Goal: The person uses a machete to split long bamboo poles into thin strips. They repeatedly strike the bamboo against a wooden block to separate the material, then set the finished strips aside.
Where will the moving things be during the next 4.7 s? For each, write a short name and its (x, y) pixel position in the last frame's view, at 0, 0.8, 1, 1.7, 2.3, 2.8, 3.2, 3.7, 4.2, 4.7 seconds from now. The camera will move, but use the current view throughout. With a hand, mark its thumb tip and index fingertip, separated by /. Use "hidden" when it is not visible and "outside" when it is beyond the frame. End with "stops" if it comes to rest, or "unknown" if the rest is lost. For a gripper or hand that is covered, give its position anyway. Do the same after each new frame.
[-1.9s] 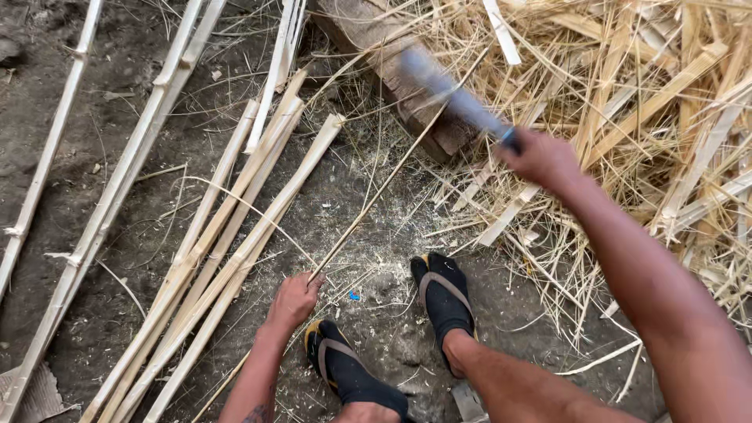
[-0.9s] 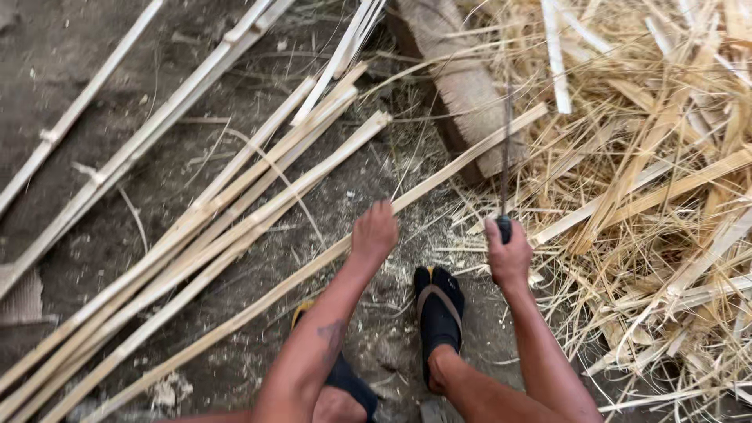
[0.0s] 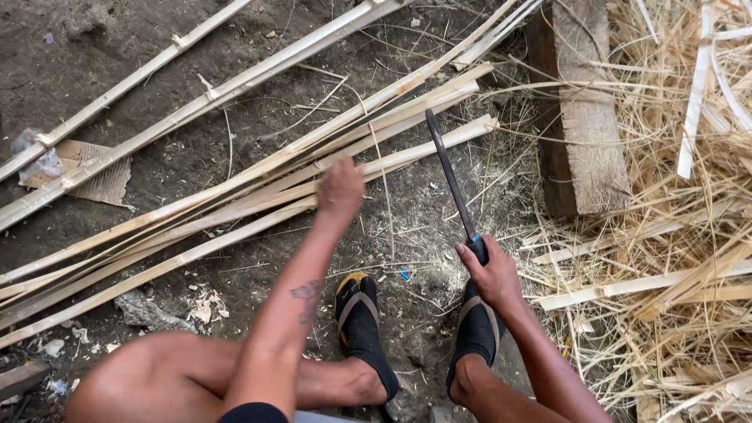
machete with dark handle: (458, 197) (473, 210) (443, 174) (410, 154) (528, 209) (550, 214) (567, 164) (615, 191) (677, 201) (608, 219)
long pale bamboo strip with nodes: (188, 118) (188, 118) (188, 118) (216, 80) (431, 186) (463, 168) (420, 91) (458, 122) (542, 165) (619, 155)
left hand: (361, 168)/(349, 170) (439, 135)/(437, 129) (284, 131)/(277, 121) (215, 119)/(207, 114) (450, 146)/(449, 125) (346, 173)/(344, 171) (330, 132)/(321, 98) (493, 122)/(514, 94) (416, 188)/(414, 183) (457, 202)/(444, 161)
right hand: (462, 249)/(474, 252) (469, 251)/(480, 251) (449, 221)/(457, 205) (415, 195)/(422, 196) (519, 235)/(516, 236) (545, 261)/(555, 248) (576, 217)/(594, 207) (598, 241)/(613, 239) (640, 242)/(645, 243) (623, 287)/(640, 270)

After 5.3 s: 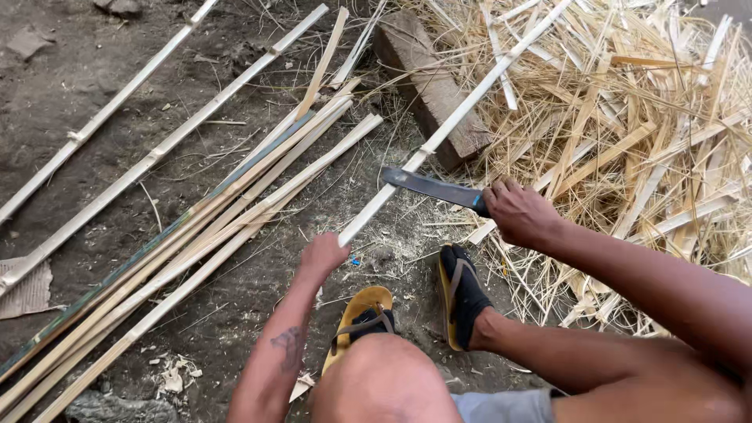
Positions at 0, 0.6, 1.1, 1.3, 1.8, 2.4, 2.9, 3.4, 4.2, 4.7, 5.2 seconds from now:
machete with dark handle: (447, 192) (414, 179) (373, 220) (416, 160) (405, 154) (398, 150) (401, 157) (396, 174) (415, 154) (354, 224) (384, 180)
long pale bamboo strip with nodes: (432, 143) (406, 157) (409, 158) (392, 157) (379, 161) (374, 152) (364, 166) (345, 196) (339, 205) (355, 213) (304, 224)
left hand: (350, 246)/(341, 242) (314, 267)/(307, 268) (313, 271)/(306, 268) (295, 277)/(286, 277) (256, 296)/(246, 297) (258, 275)/(250, 277) (260, 286)/(242, 280) (271, 268)/(264, 287) (248, 285)/(229, 303) (317, 246)/(309, 264) (238, 291)/(232, 300)
right hand: (503, 204)/(492, 185) (451, 224)/(453, 214) (426, 243)/(420, 233) (450, 204)/(449, 193) (449, 189)/(449, 174) (429, 200)/(433, 183) (439, 199)/(443, 176) (431, 221)/(431, 201) (449, 200)/(453, 184) (417, 229)/(412, 214) (433, 215)/(415, 210)

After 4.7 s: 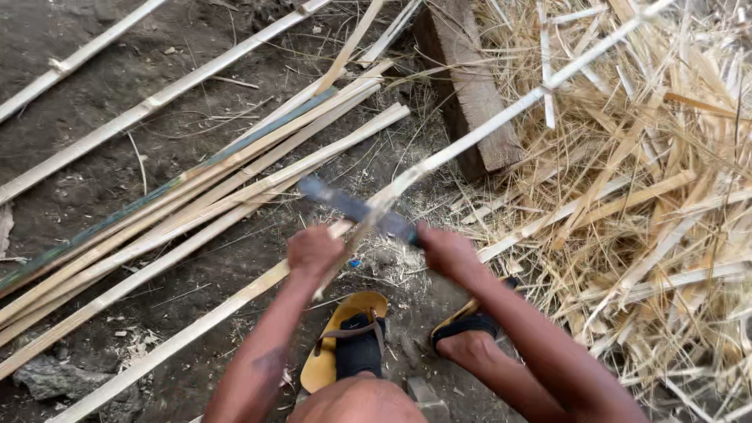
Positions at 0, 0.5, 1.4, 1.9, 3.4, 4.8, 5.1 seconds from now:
machete with dark handle: (374, 217) (414, 177) (396, 202) (372, 220) (462, 169) (480, 173) (407, 222)
long pale bamboo strip with nodes: (376, 206) (321, 207) (343, 219) (346, 218) (345, 214) (323, 222) (330, 229)
left hand: (331, 232)/(320, 249) (242, 265)/(233, 273) (308, 241)/(292, 253) (295, 250)/(283, 256) (299, 248)/(286, 237) (274, 253)/(265, 253) (344, 221)/(338, 228)
right hand: (439, 235)/(437, 218) (458, 223)/(440, 214) (434, 244)/(437, 230) (432, 248)/(427, 235) (482, 229)/(490, 216) (501, 226)/(510, 209) (450, 255)/(449, 242)

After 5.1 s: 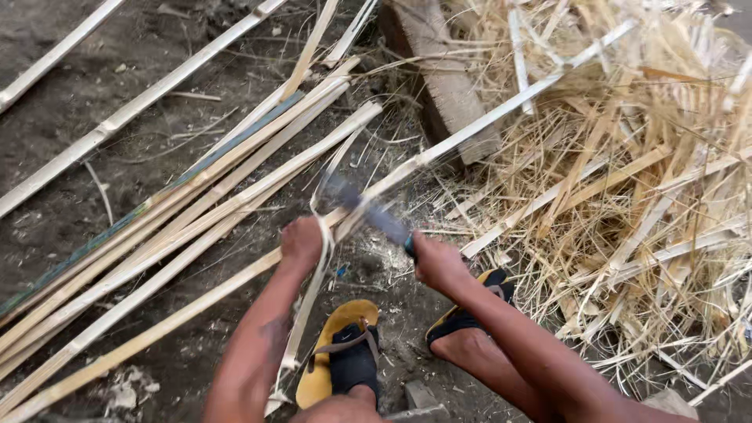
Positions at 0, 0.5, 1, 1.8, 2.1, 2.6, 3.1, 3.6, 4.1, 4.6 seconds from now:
machete with dark handle: (382, 220) (380, 222) (378, 218) (420, 189) (463, 174) (386, 224) (449, 162) (508, 159) (399, 236) (413, 234)
long pale bamboo strip with nodes: (305, 235) (280, 252) (269, 261) (256, 284) (251, 290) (282, 276) (250, 280) (193, 307) (180, 308) (180, 308)
bent peeled bamboo shavings: (322, 223) (322, 223) (322, 223) (322, 223) (322, 223) (322, 223) (322, 223) (322, 223) (271, 239) (313, 168)
left hand: (319, 225)/(313, 232) (282, 253)/(267, 265) (319, 220)/(319, 222) (292, 257)/(290, 264) (268, 268)/(260, 270) (304, 249)/(301, 261) (305, 248)/(297, 252) (248, 279)/(236, 275) (291, 205)/(271, 195) (284, 156)/(281, 169)
right hand: (428, 248)/(426, 236) (440, 241)/(428, 232) (439, 238)/(431, 223) (449, 238)/(451, 220) (481, 223)/(489, 212) (444, 246)/(440, 240) (464, 229)/(468, 219) (499, 220)/(512, 211) (404, 299)/(417, 284) (407, 298)/(420, 286)

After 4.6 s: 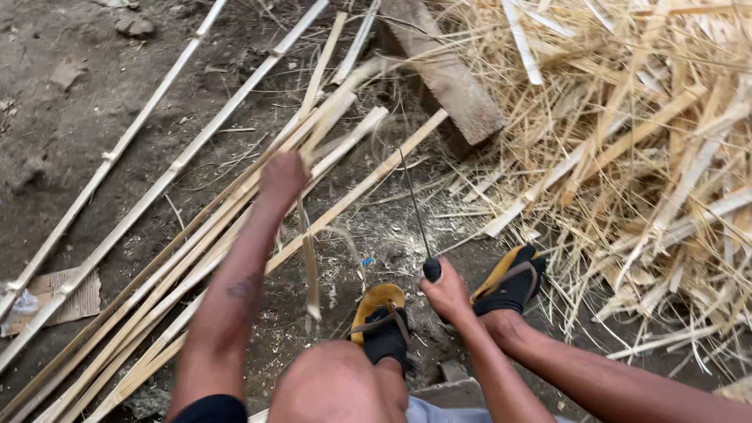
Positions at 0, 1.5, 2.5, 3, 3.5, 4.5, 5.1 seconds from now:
machete with dark handle: (418, 217) (525, 170) (439, 204) (424, 198) (438, 197) (403, 193) (377, 221)
long pale bamboo strip with nodes: (268, 268) (282, 259) (317, 205) (402, 162) (402, 166) (397, 166) (392, 168)
bent peeled bamboo shavings: (303, 159) (605, 145) stops
left hand: (298, 163)/(297, 175) (300, 267)/(282, 252) (288, 240)/(286, 243) (344, 247)/(326, 228) (368, 234)/(364, 242) (354, 239)/(353, 244) (322, 250)/(312, 263)
right hand: (418, 277)/(432, 267) (494, 187)/(495, 191) (417, 250)/(430, 243) (425, 253)/(443, 227) (462, 241)/(478, 222) (421, 241)/(438, 235) (416, 243)/(434, 230)

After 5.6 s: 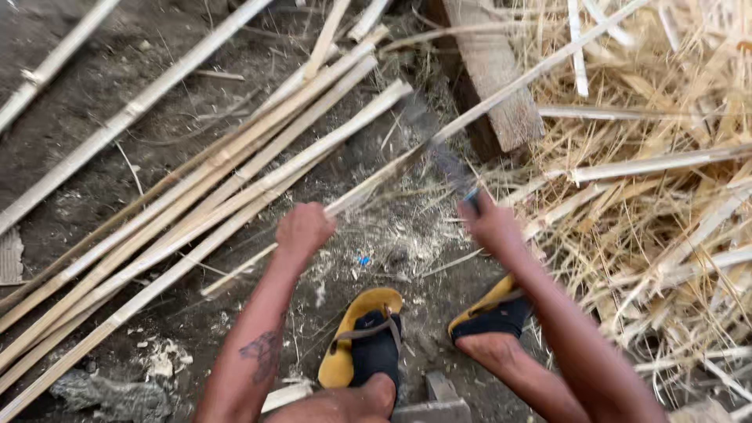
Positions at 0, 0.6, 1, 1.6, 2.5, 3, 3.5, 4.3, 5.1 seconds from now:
machete with dark handle: (450, 165) (375, 206) (388, 203) (377, 222) (406, 188) (450, 146) (561, 94) (402, 175) (520, 109)
long pale bamboo strip with nodes: (429, 141) (428, 143) (416, 154) (425, 149) (436, 144) (417, 146) (395, 166) (420, 144) (391, 164)
left hand: (321, 224)/(313, 235) (333, 217)/(325, 226) (308, 243)/(294, 251) (302, 233)/(296, 242) (353, 210)/(344, 222) (325, 228)/(316, 245) (265, 267)/(254, 281) (347, 206)/(339, 220) (262, 261)/(250, 265)
right hand: (458, 202)/(472, 198) (405, 241)/(426, 238) (423, 230)/(441, 225) (424, 248)/(439, 239) (429, 234)/(448, 228) (458, 200)/(474, 194) (549, 145)/(560, 154) (422, 234)/(440, 235) (521, 161)/(538, 169)

